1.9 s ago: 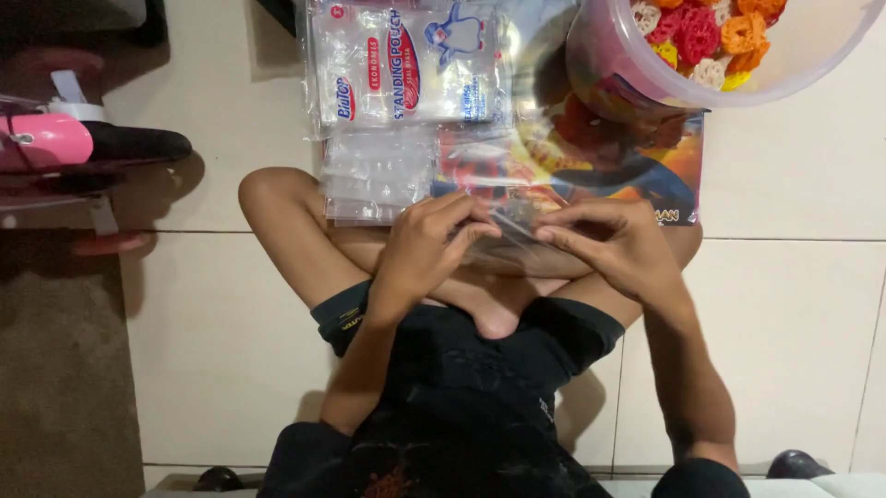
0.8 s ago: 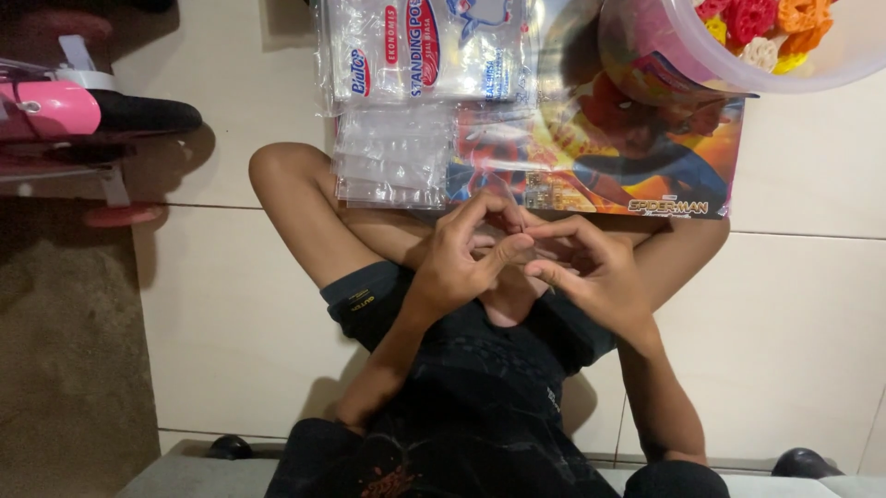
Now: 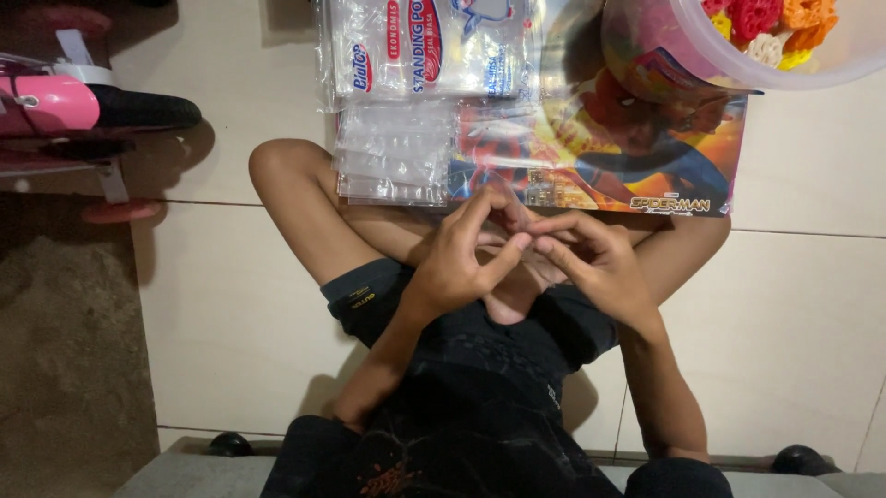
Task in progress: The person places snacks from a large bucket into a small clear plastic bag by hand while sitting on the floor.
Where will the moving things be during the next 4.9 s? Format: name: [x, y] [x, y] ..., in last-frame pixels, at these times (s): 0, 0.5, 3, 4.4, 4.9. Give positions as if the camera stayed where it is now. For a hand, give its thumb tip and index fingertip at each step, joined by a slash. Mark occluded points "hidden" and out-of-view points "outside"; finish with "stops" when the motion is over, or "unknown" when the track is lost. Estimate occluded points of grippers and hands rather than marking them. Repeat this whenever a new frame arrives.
small clear zip bag: [512, 232] [515, 227] [538, 225] [523, 246] [533, 237]
left hand: [531, 238]/[517, 220] [512, 221]/[508, 219] [535, 260]/[513, 157] [564, 284]/[495, 174] [558, 275]/[503, 169]
right hand: [526, 243]/[521, 223] [524, 224]/[536, 201] [840, 19]/[855, 8] unknown

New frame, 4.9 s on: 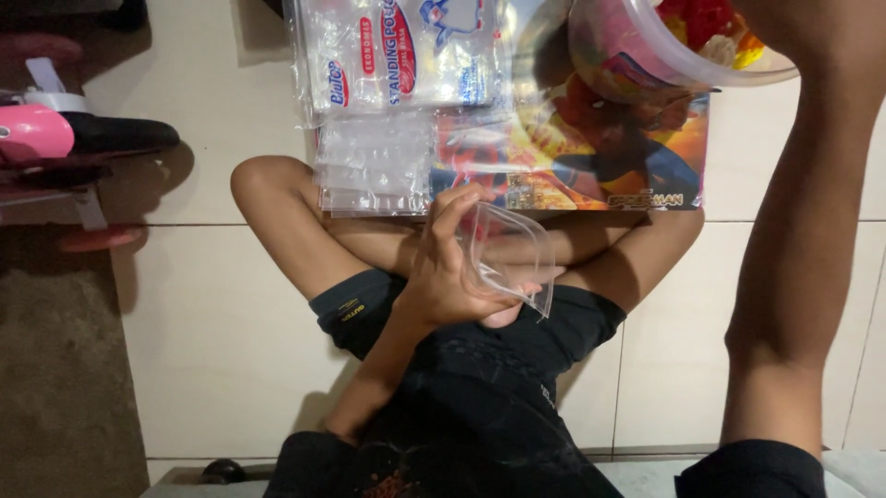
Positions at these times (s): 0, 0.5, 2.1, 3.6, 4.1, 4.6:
small clear zip bag: [508, 257] [513, 263] [505, 269] [516, 252] [516, 254] [511, 277]
left hand: [536, 291]/[473, 194] [547, 292]/[480, 203] [544, 294]/[471, 213] [540, 290]/[480, 196] [545, 291]/[484, 195] [544, 309]/[477, 220]

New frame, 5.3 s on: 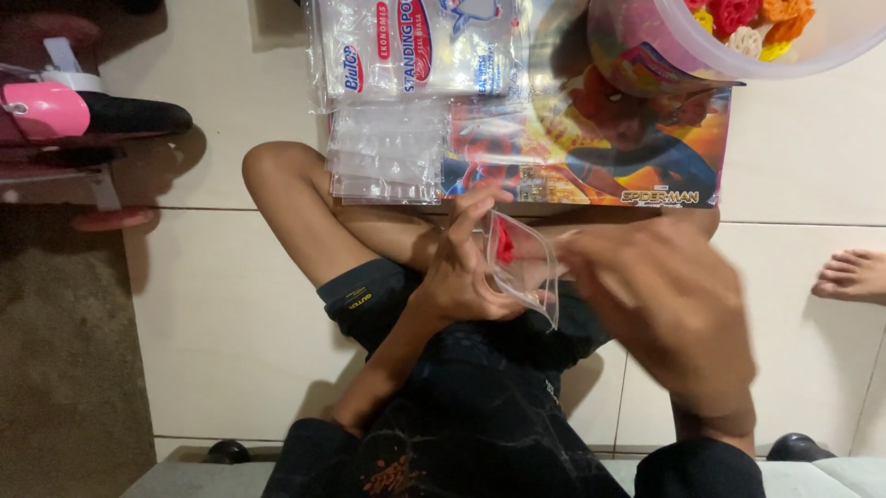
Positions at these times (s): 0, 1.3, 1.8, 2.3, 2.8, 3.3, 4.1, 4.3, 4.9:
small clear zip bag: [519, 263] [527, 260] [519, 246] [488, 225] [516, 241] [528, 218] [514, 214] [512, 210] [518, 216]
left hand: [549, 306]/[490, 203] [562, 296]/[500, 195] [554, 291]/[495, 193] [532, 288]/[460, 163] [544, 293]/[486, 178] [551, 274]/[496, 163] [544, 258]/[486, 160] stops

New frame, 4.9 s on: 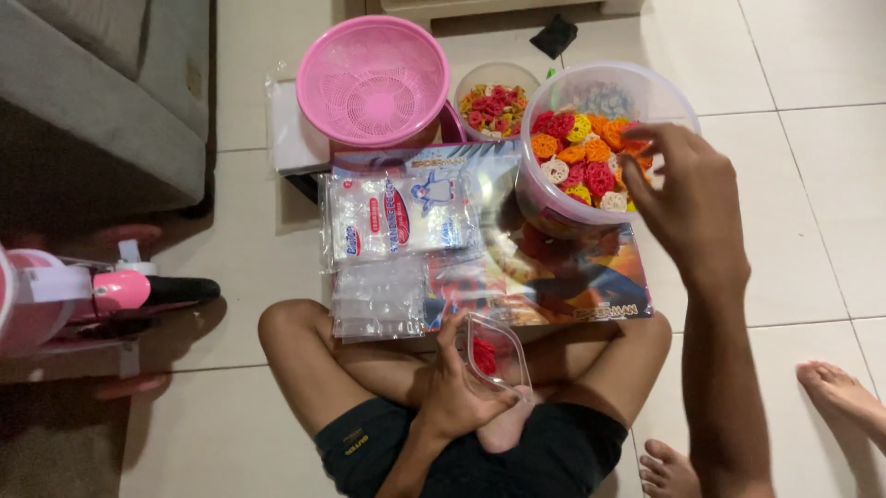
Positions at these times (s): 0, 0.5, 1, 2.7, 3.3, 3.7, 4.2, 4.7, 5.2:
small clear zip bag: [491, 358] [489, 358] [489, 355] [488, 375] [491, 371] [487, 374] [479, 371] [483, 369] [477, 350]
red round cracker: hidden hidden hidden hidden [551, 190] [478, 352] [470, 370] [473, 366] [472, 350]
left hand: [523, 394]/[459, 312] [521, 398]/[455, 314] [520, 398]/[454, 314] [514, 412]/[453, 331] [523, 418]/[459, 328] [522, 415]/[452, 328] [513, 413]/[440, 329] [513, 406]/[443, 327] [518, 380]/[442, 310]
right hand: [622, 161]/[624, 140] [629, 162]/[623, 119] [630, 141]/[629, 121] unknown

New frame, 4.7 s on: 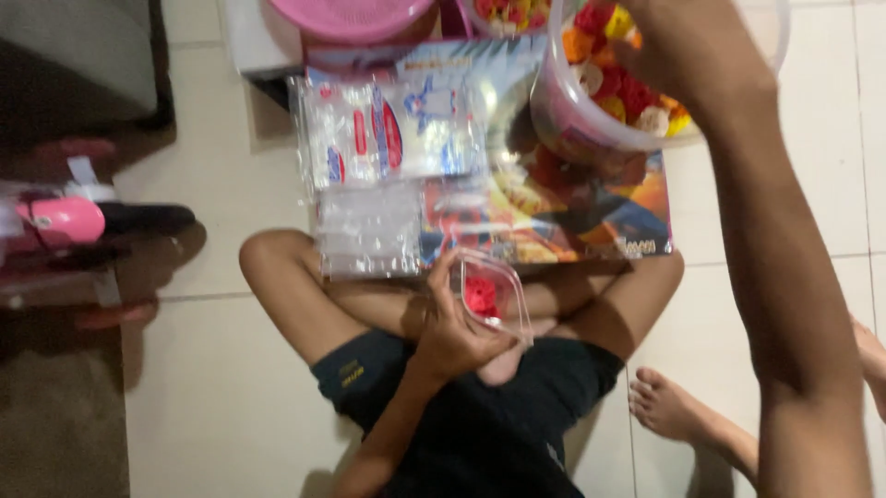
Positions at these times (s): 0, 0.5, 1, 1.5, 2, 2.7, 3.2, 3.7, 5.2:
small clear zip bag: [491, 296] [484, 275] [492, 271] [466, 261] [487, 249] [498, 249] [492, 231] [502, 259] [485, 246]
red round cracker: hidden hidden [498, 248] [471, 270] hidden hidden hidden hidden hidden
left hand: [522, 333]/[448, 251] [528, 307]/[447, 231] [515, 303]/[448, 228] [512, 301]/[419, 229] [496, 276]/[449, 208] [500, 290]/[470, 238] [497, 299]/[468, 237] [486, 291]/[479, 268] [478, 285]/[468, 251]
right hand: [626, 44]/[607, 1] outside [526, 249]/[518, 223] [525, 294]/[522, 235] [491, 287]/[496, 238] [491, 277]/[502, 249] [494, 285]/[511, 237] [489, 293]/[511, 243] [631, 102]/[647, 56]

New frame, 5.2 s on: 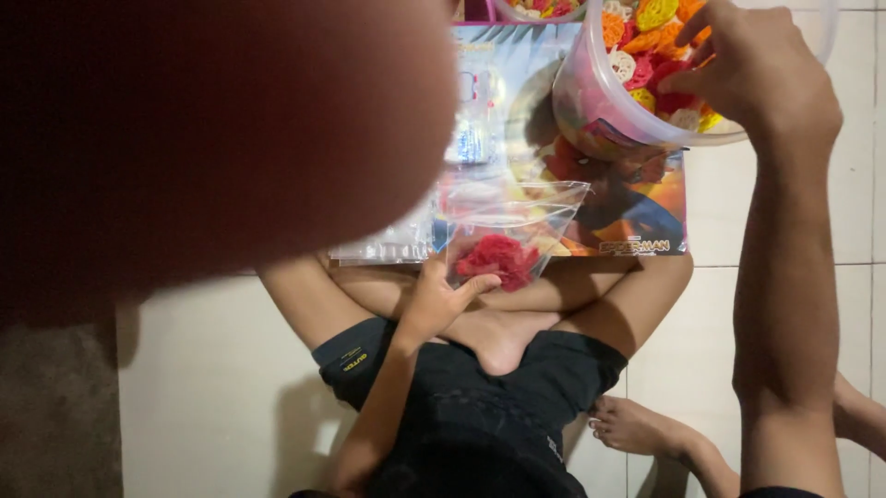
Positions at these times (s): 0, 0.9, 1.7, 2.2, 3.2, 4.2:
small clear zip bag: [507, 238] [507, 248] [502, 247] [504, 244] [495, 232] [490, 225]
red round cracker: [673, 86] [545, 187] [535, 204] [521, 239] [521, 217] [513, 203]
left hand: [498, 279]/[488, 243] [497, 282]/[472, 220] [495, 277]/[484, 225] [488, 272]/[486, 234] [496, 257]/[486, 221] [486, 237]/[477, 213]
right hand: [668, 95]/[688, 47] [563, 191]/[556, 174] [551, 205]/[545, 192] [547, 219]/[536, 183] [499, 231]/[504, 207] [496, 223]/[504, 201]

